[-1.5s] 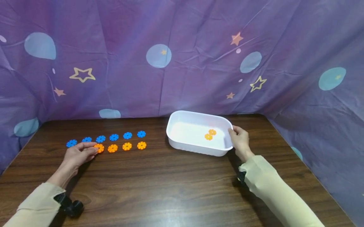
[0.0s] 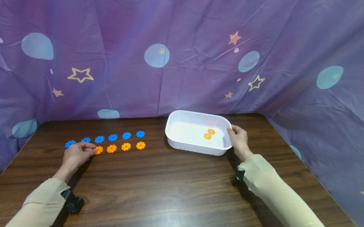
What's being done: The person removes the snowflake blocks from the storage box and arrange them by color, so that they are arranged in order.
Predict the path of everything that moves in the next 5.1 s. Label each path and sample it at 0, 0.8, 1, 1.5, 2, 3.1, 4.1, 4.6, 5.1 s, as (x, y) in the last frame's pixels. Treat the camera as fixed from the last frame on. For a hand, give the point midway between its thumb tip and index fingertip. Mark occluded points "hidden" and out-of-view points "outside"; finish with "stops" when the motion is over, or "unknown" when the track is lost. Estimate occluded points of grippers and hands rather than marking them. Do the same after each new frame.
orange snowflake block: (208, 136) (208, 136) (208, 136) (208, 136) (208, 136) (208, 136) (208, 136) (207, 134) (207, 128)
left hand: (103, 149) (141, 133) (158, 130) (193, 125) (207, 127) (212, 133) (212, 136) (211, 133) (212, 129)

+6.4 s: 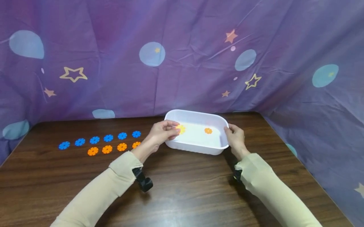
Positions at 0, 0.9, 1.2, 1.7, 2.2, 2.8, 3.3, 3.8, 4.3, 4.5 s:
orange snowflake block: (180, 129) (134, 143) (113, 146) (88, 150) (79, 151) (78, 153) stops
left hand: (185, 128) (140, 140) (121, 142) (96, 145) (90, 148) (85, 150) (85, 151) (84, 149) (109, 134) (126, 130)

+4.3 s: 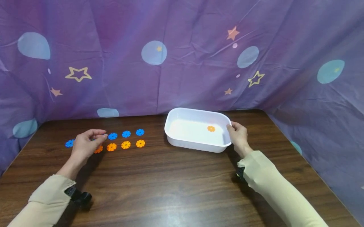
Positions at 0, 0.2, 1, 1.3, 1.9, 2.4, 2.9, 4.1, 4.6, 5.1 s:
left hand: (113, 133) (129, 128) (176, 123) (188, 121) (204, 121) (213, 122) (215, 123) (216, 126) stops

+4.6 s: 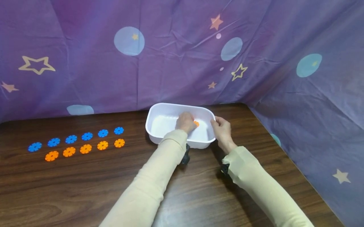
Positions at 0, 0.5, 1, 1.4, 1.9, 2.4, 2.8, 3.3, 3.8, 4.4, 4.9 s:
orange snowflake block: (196, 124) (196, 124) (196, 125) (198, 123) (196, 116) (189, 119) (178, 124) (157, 132) (139, 137) (121, 142) (104, 146)
left hand: (200, 123) (199, 124) (200, 125) (202, 122) (201, 117) (193, 118) (181, 123) (161, 130) (144, 135) (127, 139) (111, 142)

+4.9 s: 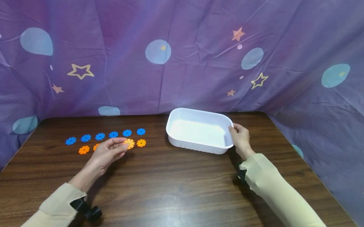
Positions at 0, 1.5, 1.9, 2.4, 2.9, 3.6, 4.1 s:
orange snowflake block: (129, 144) (85, 146) (76, 146) (70, 149) (67, 152) stops
left hand: (135, 141) (92, 142) (84, 143) (78, 146) (78, 149) (73, 151) (73, 151)

